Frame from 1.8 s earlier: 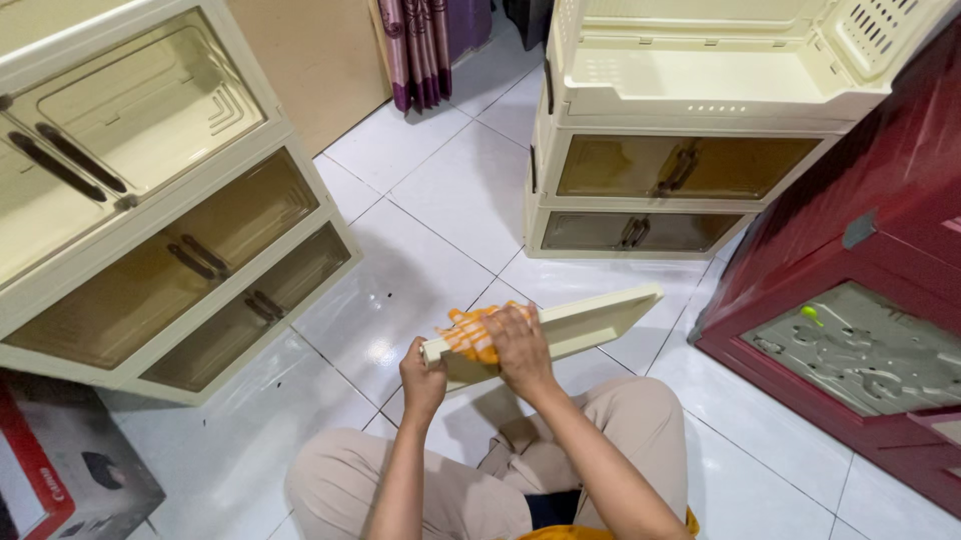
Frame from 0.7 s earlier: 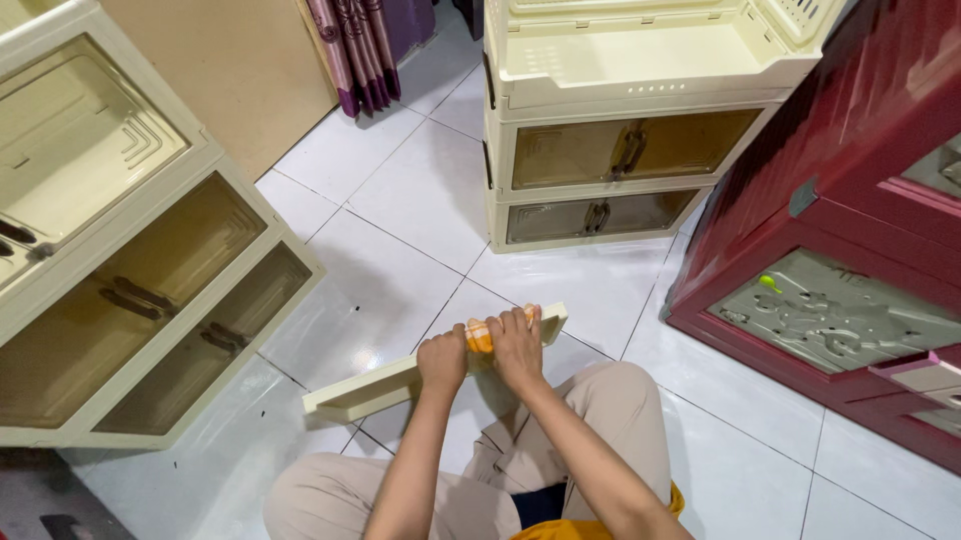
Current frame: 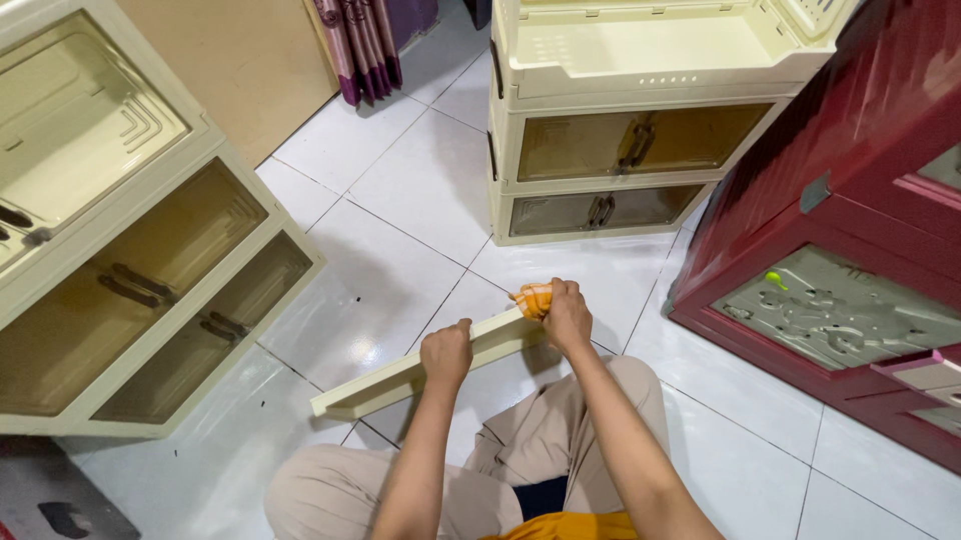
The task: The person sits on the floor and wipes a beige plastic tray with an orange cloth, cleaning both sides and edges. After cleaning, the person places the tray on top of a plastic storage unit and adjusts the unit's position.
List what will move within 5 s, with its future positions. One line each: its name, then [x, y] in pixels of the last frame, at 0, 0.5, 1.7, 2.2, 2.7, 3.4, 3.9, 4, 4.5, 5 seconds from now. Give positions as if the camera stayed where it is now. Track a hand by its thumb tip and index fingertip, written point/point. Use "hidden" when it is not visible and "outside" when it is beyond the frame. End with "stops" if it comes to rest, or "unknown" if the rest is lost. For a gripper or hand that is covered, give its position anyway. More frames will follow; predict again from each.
beige plastic tray: [438, 366] [436, 367] [473, 330] [479, 340] [491, 350] stops
orange checked cloth: [535, 301] [545, 308] [503, 336] [461, 363] [404, 347] [410, 363] [447, 375] [485, 361] [434, 357] [485, 331]
left hand: [459, 335]/[466, 328] [459, 338]/[461, 338] [357, 358]/[361, 357] [364, 357]/[361, 343] [374, 367]/[377, 346] [383, 363]/[389, 342] [386, 359]/[384, 343] [389, 360]/[387, 343] [398, 350]/[401, 345] [395, 350]/[401, 353]
right hand: [553, 310]/[555, 280] [564, 316]/[564, 285] [527, 353]/[515, 337] [467, 372]/[480, 335] [390, 329]/[387, 317] [404, 354]/[393, 331] [442, 382]/[434, 352] [480, 354]/[477, 328] [423, 370]/[403, 346] [494, 336]/[479, 306]

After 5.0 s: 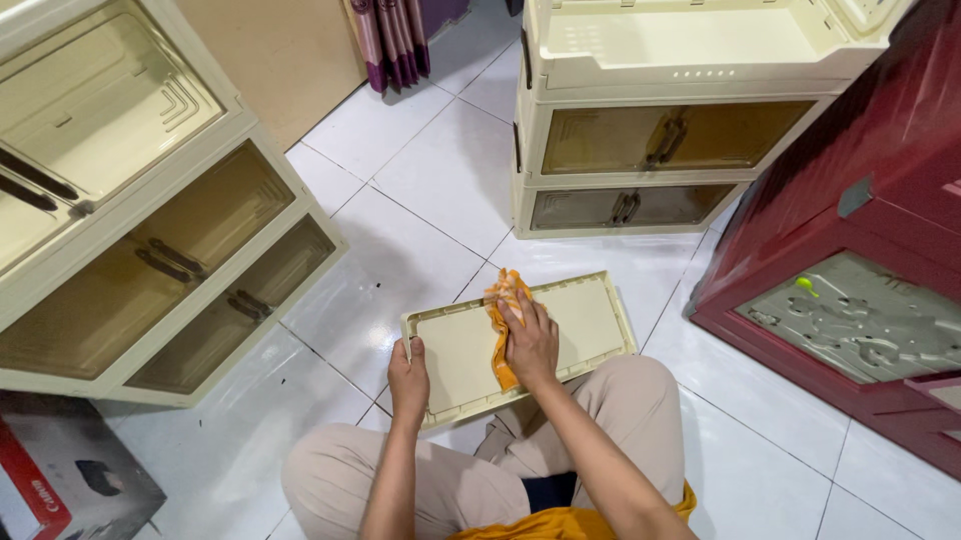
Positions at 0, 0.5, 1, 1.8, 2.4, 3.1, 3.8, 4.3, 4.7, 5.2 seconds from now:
beige plastic tray: [518, 343] [514, 345] [534, 329] [516, 333] [508, 330] [502, 333] [506, 336] [512, 339] [524, 333] [517, 331]
orange checked cloth: [508, 326] [528, 325] [471, 301] [503, 300] [512, 289] [574, 295] [575, 294] [562, 317] [466, 348] [507, 344]
left hand: [418, 339]/[422, 342] [418, 337]/[421, 338] [436, 342]/[430, 320] [422, 351]/[416, 351] [412, 327]/[415, 339] [407, 329]/[413, 337] [410, 323]/[416, 335] [409, 325]/[419, 343] [414, 339]/[424, 340] [414, 336]/[402, 326]
right hand: [515, 331]/[503, 300] [531, 341]/[522, 310] [485, 338]/[471, 305] [520, 322]/[502, 290] [522, 308]/[508, 277] [580, 300]/[581, 270] [582, 303]/[577, 270] [552, 334]/[558, 303] [475, 365]/[458, 337] [528, 328]/[522, 326]

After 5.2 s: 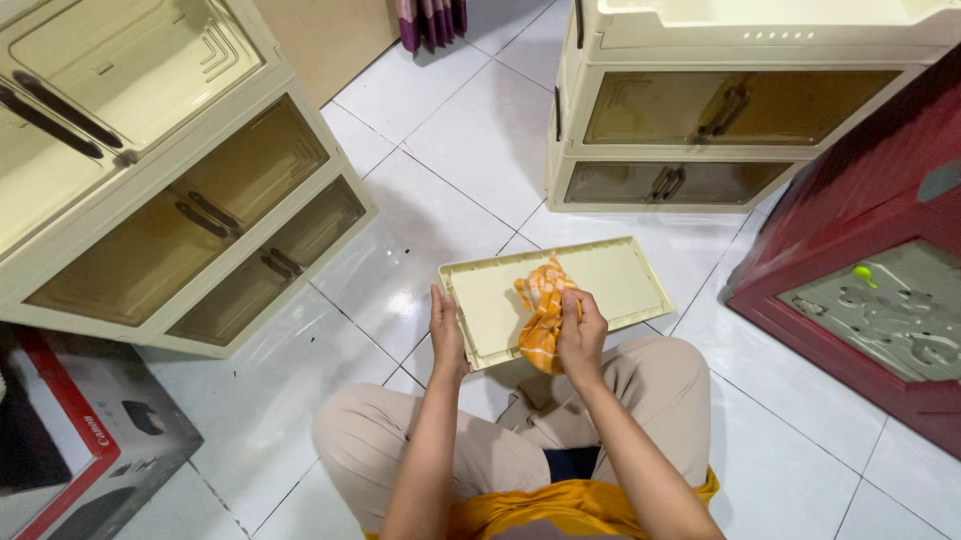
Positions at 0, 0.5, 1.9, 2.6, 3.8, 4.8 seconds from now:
beige plastic tray: [553, 300] [571, 290] [538, 305] [486, 326] [461, 297] [468, 289]
orange checked cloth: [544, 312] [491, 344] [614, 290] [574, 313] [615, 330] [599, 344]
left hand: [449, 297]/[436, 287] [462, 317]/[470, 309] [396, 315]/[426, 310] [484, 311]/[486, 315] [455, 309]/[430, 307] [456, 314]/[433, 318]
right hand: [568, 297]/[561, 295] [489, 354]/[480, 338] [614, 296]/[610, 286] [558, 320]/[555, 310] [625, 319]/[633, 294] [619, 334]/[621, 301]

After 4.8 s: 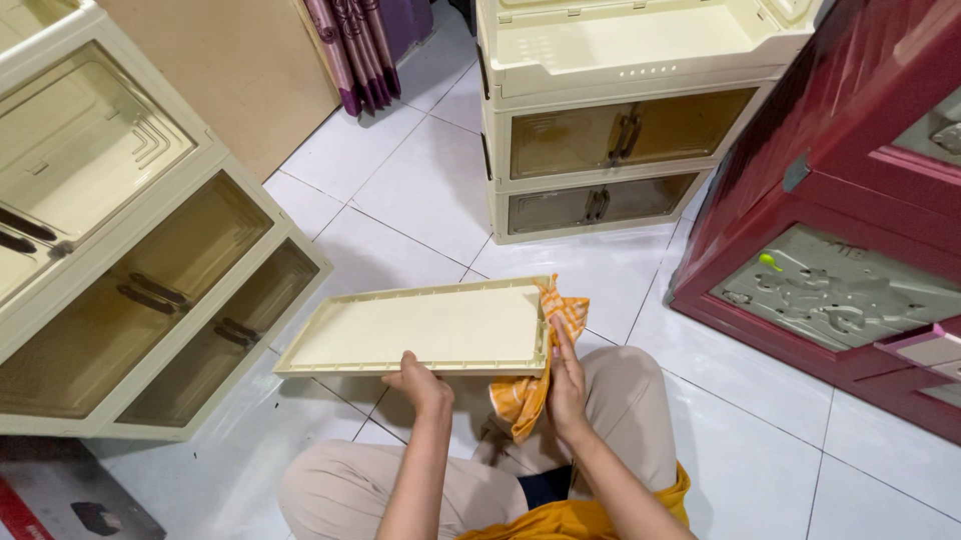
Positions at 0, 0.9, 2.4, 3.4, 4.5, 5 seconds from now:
beige plastic tray: [420, 330] [476, 323] [495, 353] [518, 346] [518, 325] [519, 316]
orange checked cloth: [541, 360] [634, 296] [614, 302] [427, 372] [616, 322] [537, 317]
left hand: [411, 355]/[392, 363] [294, 352]/[330, 331] [360, 347]/[385, 356] [408, 349]/[412, 351] [395, 320]/[413, 330] [397, 309]/[416, 321]
right hand: [555, 347]/[554, 317] [632, 293]/[640, 286] [613, 310]/[610, 296] [376, 363]/[365, 329] [636, 276]/[643, 274] [546, 294]/[544, 290]

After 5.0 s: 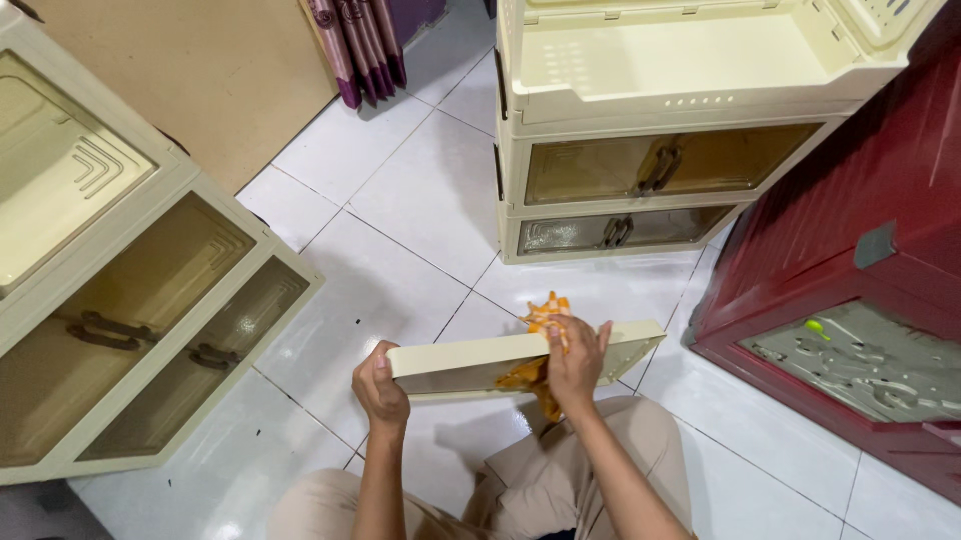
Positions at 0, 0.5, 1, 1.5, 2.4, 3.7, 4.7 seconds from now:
beige plastic tray: [522, 361] [523, 367] [505, 379] [481, 369] [519, 372] [510, 375] [460, 304]
orange checked cloth: [542, 353] [437, 332] [548, 321] [569, 295] [538, 256] [558, 212] [598, 304]
left hand: [380, 353]/[403, 359] [377, 361]/[403, 365] [377, 357]/[405, 360] [389, 342]/[375, 326] [489, 355]/[457, 321] [484, 350]/[467, 336] [422, 317]/[415, 298]
right hand: [554, 328]/[552, 321] [424, 356]/[426, 340] [550, 300]/[551, 289] [632, 289]/[610, 281] [529, 365]/[509, 331] [587, 270]/[567, 250] [618, 141]/[662, 87]

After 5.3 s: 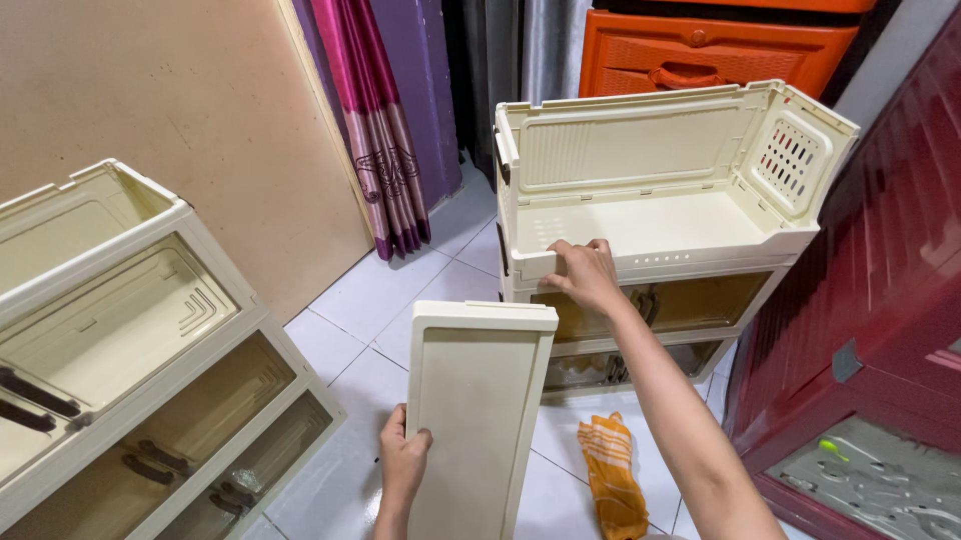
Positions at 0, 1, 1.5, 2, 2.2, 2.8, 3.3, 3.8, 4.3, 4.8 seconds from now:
beige plastic tray: [473, 428] [542, 440] [626, 310] [652, 95] [645, 79] [637, 109] [630, 118] [624, 131] [618, 128] [627, 110]
beige plastic storage unit with vented top shelf: [649, 264] [600, 257] stops
left hand: [425, 433]/[429, 411] [483, 421]/[495, 403] [433, 343]/[398, 314] [390, 90]/[396, 95] [407, 56]/[416, 70] [441, 73]/[453, 95] [441, 100]/[449, 118] [440, 112]/[450, 129] [438, 105]/[447, 125] [439, 114]/[450, 133]
right hand: [539, 282]/[551, 256] [602, 471]/[586, 432] [722, 325]/[693, 327] [761, 106]/[739, 104] [746, 85]/[730, 86] [714, 141]/[702, 146] [702, 146]/[691, 155] [694, 157]/[687, 160] [692, 166]/[687, 177] [470, 112]/[464, 82]

